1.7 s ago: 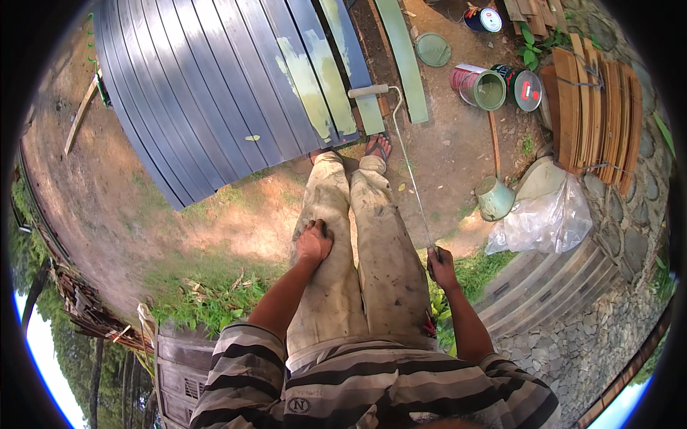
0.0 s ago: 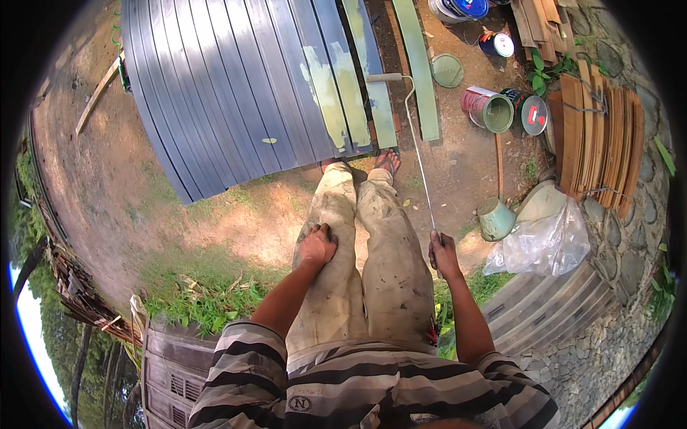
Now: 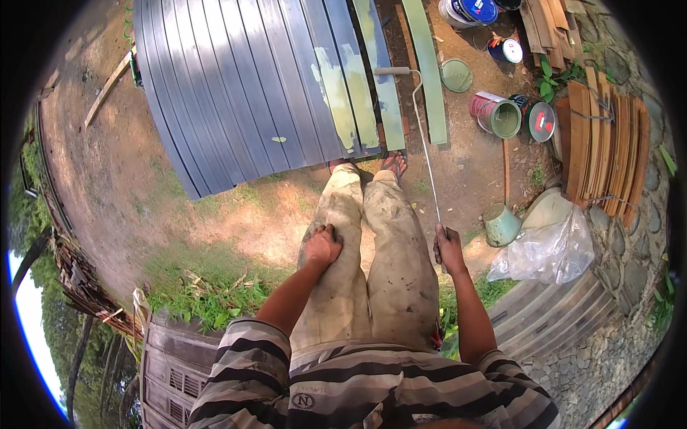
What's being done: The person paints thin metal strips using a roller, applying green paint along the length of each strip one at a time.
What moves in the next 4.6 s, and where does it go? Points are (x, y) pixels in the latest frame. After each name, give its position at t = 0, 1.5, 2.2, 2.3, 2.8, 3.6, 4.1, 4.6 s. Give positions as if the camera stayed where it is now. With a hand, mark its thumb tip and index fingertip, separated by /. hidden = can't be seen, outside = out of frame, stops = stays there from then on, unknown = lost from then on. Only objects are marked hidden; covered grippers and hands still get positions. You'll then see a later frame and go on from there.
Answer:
long-handled paint roller: (427, 159) (411, 117) (411, 116) (414, 128) (407, 108) (399, 112) (376, 3) (381, 18)
right hand: (438, 224)/(438, 243) (417, 197)/(422, 209) (417, 180)/(425, 195) (419, 192)/(428, 206) (412, 170)/(423, 186) (405, 176)/(416, 189) (386, 31)/(394, 51) (394, 61)/(410, 75)

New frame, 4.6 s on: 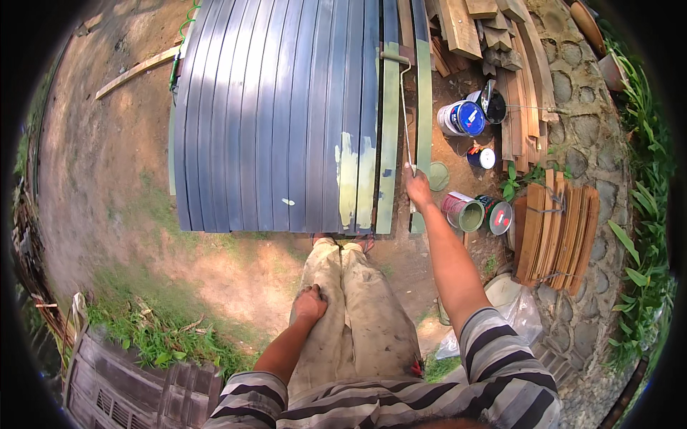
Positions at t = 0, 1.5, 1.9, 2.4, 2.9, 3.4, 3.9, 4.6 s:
long-handled paint roller: (406, 123) (406, 209) (403, 254) (401, 283) (399, 212) (397, 290) (394, 168) (394, 218)
right hand: (406, 162)/(411, 175) (414, 273)/(419, 277) (409, 311)/(415, 313) (405, 335)/(412, 336) (403, 272)/(410, 275) (403, 345)/(409, 347) (399, 219)/(404, 227) (392, 274)/(397, 281)

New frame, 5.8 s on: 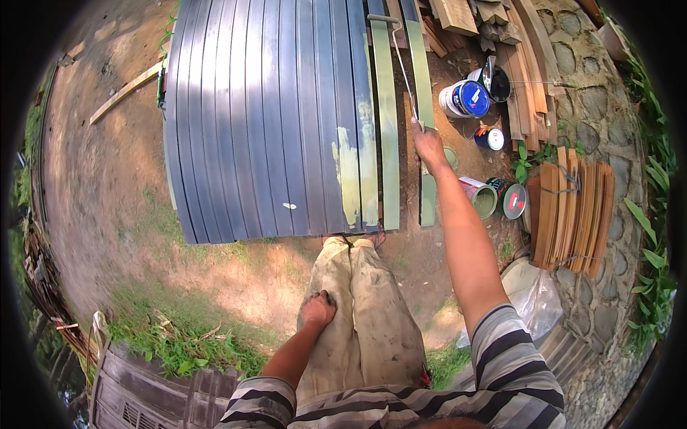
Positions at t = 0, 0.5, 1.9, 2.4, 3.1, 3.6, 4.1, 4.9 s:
long-handled paint roller: (407, 84) (400, 119) (412, 253) (413, 319) (438, 293) (440, 290) (436, 279) (486, 272)
left hand: (332, 300)/(324, 296) (333, 301)/(326, 296) (329, 301)/(322, 295) (327, 300)/(320, 296) (328, 300)/(321, 294) (334, 300)/(327, 297) (342, 308)/(331, 299) (335, 378)/(333, 375)
right hand: (412, 118)/(417, 138) (403, 163)/(415, 173) (421, 315)/(430, 315) (421, 362)/(426, 367) (439, 347)/(441, 351) (447, 345)/(450, 345) (449, 330)/(453, 332) (472, 301)/(471, 306)

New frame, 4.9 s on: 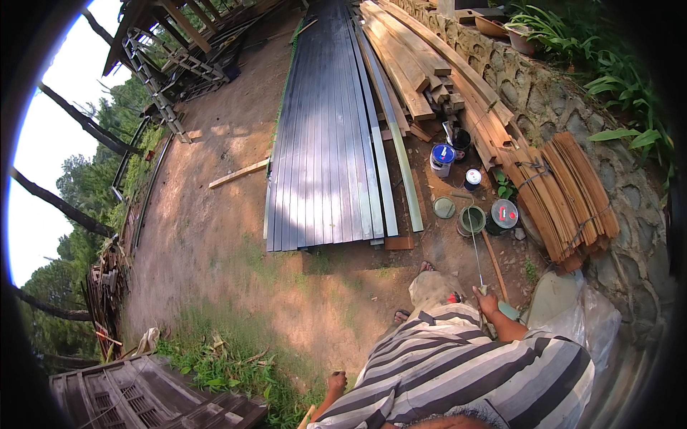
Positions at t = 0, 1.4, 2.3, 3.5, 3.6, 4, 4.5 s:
long-handled paint roller: (477, 257) (468, 186) (462, 177) (449, 189) (447, 191) (443, 203) (404, 203)
thin metal strip, painted green: (380, 161) (387, 186) (395, 175) (388, 177) stops
thin metal strip, grey with green patches: (368, 163) (368, 163) (368, 163) (372, 183) (370, 184) (372, 185) (373, 191)
left hand: (345, 368)/(345, 370) (380, 257)/(391, 253) (396, 249)/(410, 251) (368, 262)/(380, 258) (367, 260)/(378, 257) (372, 259)/(383, 256) (376, 257)/(386, 254)
right hand: (475, 290)/(479, 298) (472, 237)/(478, 240) (473, 234)/(478, 239) (458, 240)/(463, 244) (457, 243)/(461, 247) (456, 250)/(464, 253) (422, 228)/(426, 235)

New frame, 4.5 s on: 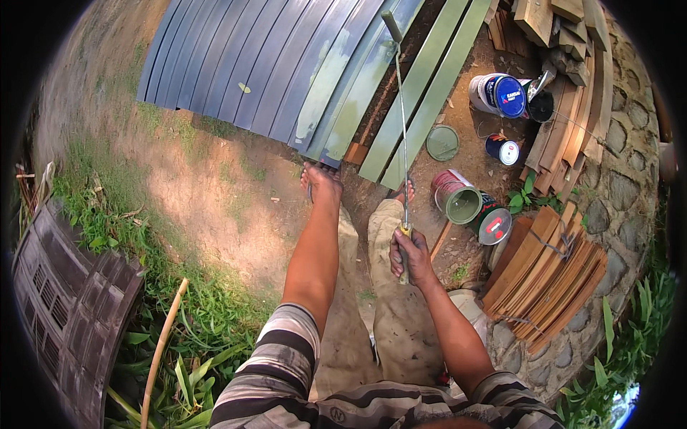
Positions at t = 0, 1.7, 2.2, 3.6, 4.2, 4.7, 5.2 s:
long-handled paint roller: (405, 145) (413, 87) (416, 85) (376, 73) (390, 69) (375, 89) (401, 48)
thin metal strip, grey with green patches: (363, 84) (377, 58) stops
left hand: (301, 162)/(321, 156) (343, 279)/(334, 265) (341, 278)/(333, 264) (254, 279)/(247, 264) (228, 277)/(223, 266) (187, 216)/(185, 204) (210, 224)/(210, 208)
right hand: (398, 230)/(396, 243) (415, 138)/(400, 154) (415, 132)/(402, 148) (367, 124)/(356, 143) (372, 110)/(376, 133) (343, 153)/(353, 167) (372, 98)/(376, 119)

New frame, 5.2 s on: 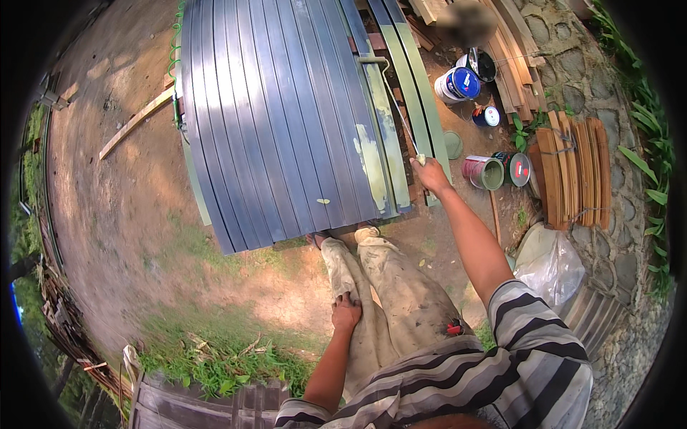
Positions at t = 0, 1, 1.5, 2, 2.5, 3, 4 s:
long-handled paint roller: (403, 118) (399, 105) (402, 166) (398, 168) (404, 162) (421, 220) (419, 175)
left hand: (359, 301)/(348, 292) (343, 308)/(334, 300) (340, 303)/(331, 292) (377, 299)/(371, 287) (380, 281)/(374, 271) (438, 263)/(436, 240) (445, 205)/(442, 194)
right hand: (412, 161)/(420, 170) (412, 146)/(423, 160) (419, 219)/(427, 224) (414, 223)/(422, 226) (416, 220)/(422, 220) (438, 272)/(443, 261) (447, 251)/(445, 238)

